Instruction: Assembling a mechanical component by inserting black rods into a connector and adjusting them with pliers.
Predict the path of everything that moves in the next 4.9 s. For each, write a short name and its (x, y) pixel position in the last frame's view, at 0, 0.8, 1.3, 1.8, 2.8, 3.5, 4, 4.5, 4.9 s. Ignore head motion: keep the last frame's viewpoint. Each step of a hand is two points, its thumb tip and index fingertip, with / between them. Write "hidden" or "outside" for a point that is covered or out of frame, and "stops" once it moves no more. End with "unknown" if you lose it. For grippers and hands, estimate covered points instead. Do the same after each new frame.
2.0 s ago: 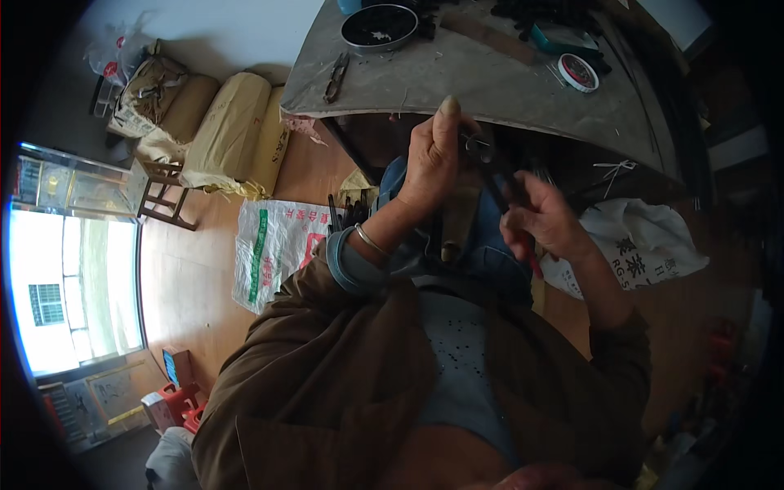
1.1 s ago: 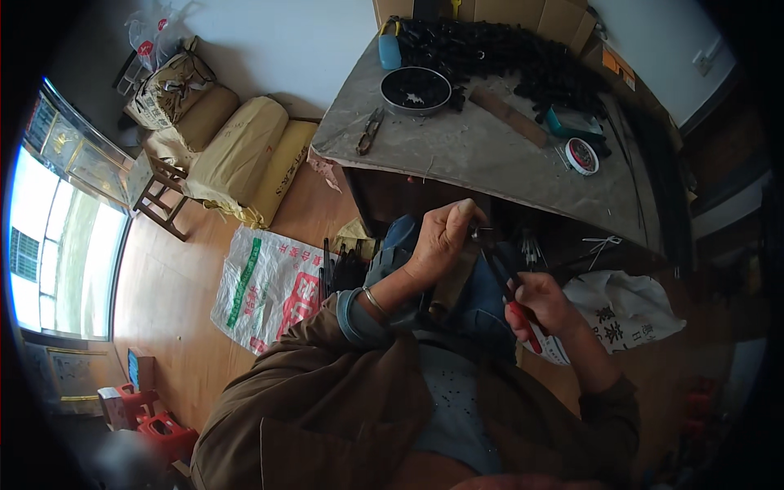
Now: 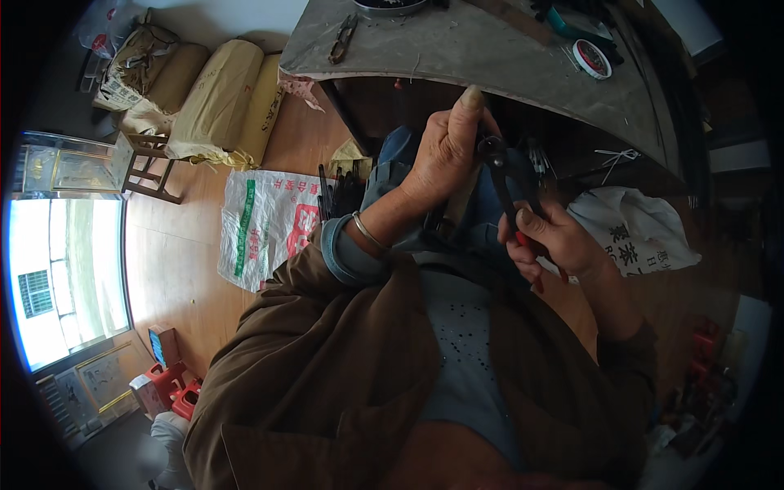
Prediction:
red-handled end-cutting pliers: (519, 206) (593, 46) (595, 45) (555, 57) (479, 77) (486, 90) stops
black rod assembly with connector: (463, 186) (450, 167) (448, 154) (444, 138) (446, 129) stops
left hand: (469, 85)/(491, 145) (442, 77)/(468, 127) (435, 73)/(467, 118) (438, 87)/(474, 85) (425, 91)/(453, 82) (413, 87)/(455, 82) (413, 88)/(457, 87) (418, 89)/(459, 91) (420, 88)/(461, 91)
right hand: (517, 210)/(506, 240) (594, 54)/(602, 53) (597, 51)/(606, 51) (540, 48)/(532, 56) (459, 78)/(458, 86) (460, 94)/(453, 108) (458, 98)/(453, 112) stops

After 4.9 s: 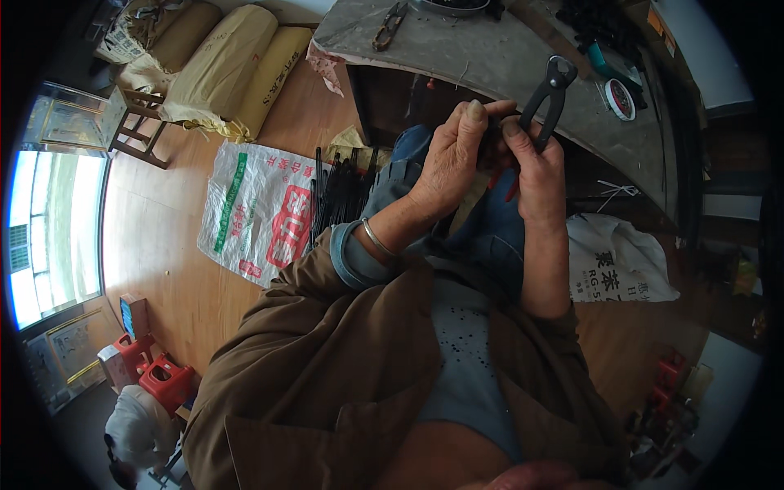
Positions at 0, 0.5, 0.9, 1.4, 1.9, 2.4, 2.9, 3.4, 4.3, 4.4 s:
red-handled end-cutting pliers: (537, 125) (540, 131) (542, 131) (540, 132) (541, 132) (540, 133) (543, 137) (541, 137) stops
left hand: (478, 103)/(509, 113) (478, 107)/(512, 117) (477, 106)/(513, 114) (484, 106)/(514, 119) (481, 105)/(516, 115) (481, 109)/(515, 118) (485, 114)/(514, 118) (488, 116)/(517, 123) (484, 113)/(518, 132) (486, 106)/(522, 128)

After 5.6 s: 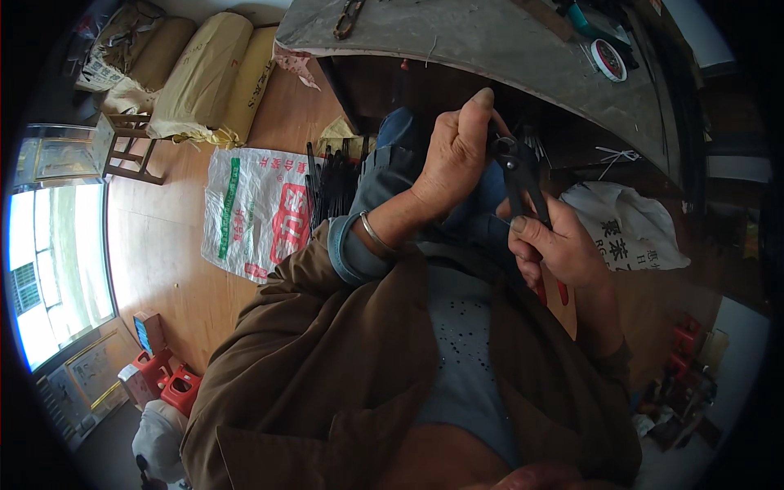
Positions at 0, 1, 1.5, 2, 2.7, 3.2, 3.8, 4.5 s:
red-handled end-cutting pliers: (530, 211) (526, 185) (538, 190) (545, 43) (539, 52) stops
black rod assembly with connector: (489, 149) (452, 184) (469, 190) (245, 111) (332, 181) hidden hidden hidden
bundle of thin black rods: hidden hidden hidden hidden hidden hidden (694, 129) (719, 129)
left hand: (483, 87)/(507, 145) (464, 78)/(492, 127) (480, 87)/(499, 136) (117, 20)/outside (334, 147)/(317, 136) (327, 159)/(312, 157) (345, 130)/(334, 127) (357, 128)/(356, 128)
right hand: (515, 217)/(503, 215) (525, 189)/(522, 172) (531, 197)/(525, 181) (522, 44)/(539, 33) (577, 53)/(580, 42) (677, 120)/(690, 127) (695, 111)/(700, 117) (729, 105)/(723, 114)

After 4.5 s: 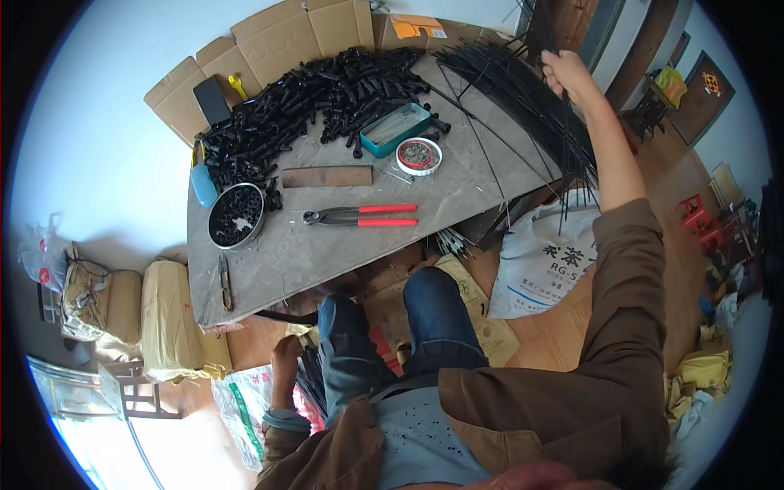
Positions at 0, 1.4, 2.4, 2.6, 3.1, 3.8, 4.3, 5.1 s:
bundle of thin black rods: (554, 83) (313, 129) (305, 106) (293, 128) (273, 144) (285, 156) (274, 168) (311, 206)
left hand: (295, 338)/(296, 336) (307, 68)/(321, 77) (233, 46)/(300, 36) (224, 72)/(275, 70) (205, 145)/(227, 149) (224, 115)/(252, 115) (238, 103)/(260, 98) (306, 217)/(333, 200)
right hand: (543, 51)/(547, 65) (497, 108)/(494, 112) (335, 178)/(329, 186) (298, 164)/(294, 178) (274, 172)/(275, 183) (289, 188)/(297, 190) (338, 269)/(329, 264) (316, 205)/(299, 163)

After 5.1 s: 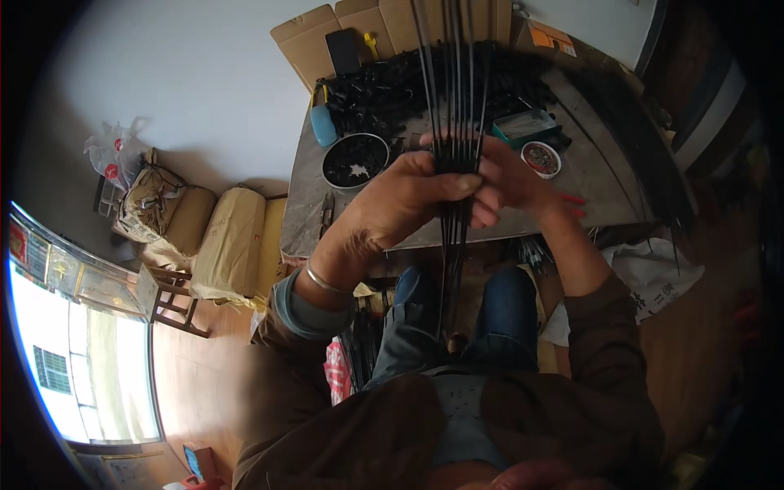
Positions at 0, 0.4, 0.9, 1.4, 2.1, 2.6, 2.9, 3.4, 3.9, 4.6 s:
bundle of thin black rods: (457, 171) (427, 198) (458, 189) (461, 185) (450, 194) (445, 203) stops
left hand: (466, 177)/(488, 172) (430, 213)/(453, 215) (466, 215)/(477, 213) (473, 246)/(461, 172) (459, 163)/(471, 153) (452, 163)/(464, 154) stops
right hand: (455, 173)/(444, 131) (428, 213)/(414, 194) (478, 128)/(464, 107) (449, 167)/(431, 169) (474, 185)/(473, 182) (462, 180)/(471, 178) (472, 166)/(478, 166) (476, 162)/(485, 159) (445, 174)/(463, 156) (443, 174)/(461, 140)

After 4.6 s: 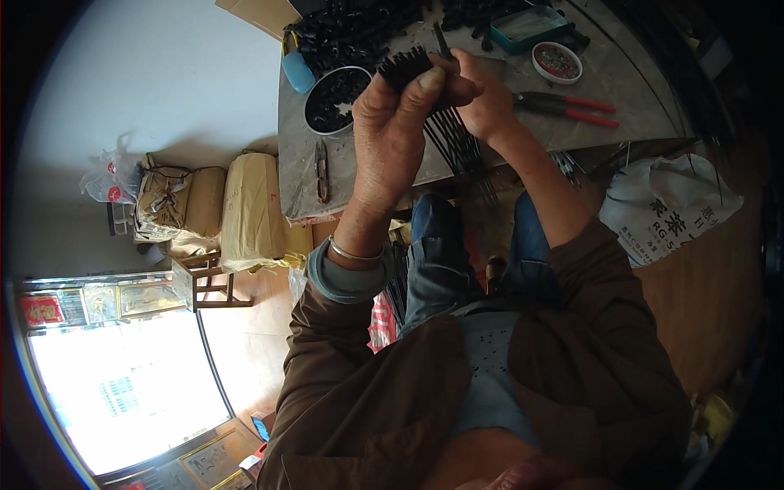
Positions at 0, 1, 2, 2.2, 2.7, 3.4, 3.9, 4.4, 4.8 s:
bundle of thin black rods: (446, 122) (456, 116) (455, 117) (455, 118) (465, 122) (460, 126) (462, 129) stops
thin metal wire: hidden hidden (495, 56) (485, 54) (490, 51) (488, 51) (487, 55) (483, 59) (478, 60)
left hand: (433, 77)/(446, 65) (474, 110)/(484, 85) (466, 81)/(477, 62) (466, 80)/(476, 62) (482, 84)/(495, 66) (482, 85)/(499, 65) (482, 93)/(498, 69) (480, 100)/(496, 84) (486, 106)/(497, 86)
right hand: (442, 92)/(455, 50) (475, 19)/(476, 17) (519, 56)/(509, 44) (522, 59)/(507, 46) (524, 47)/(507, 38) (519, 48)/(500, 40) (504, 50)/(489, 42) (488, 66)/(480, 57) (488, 63)/(476, 54)

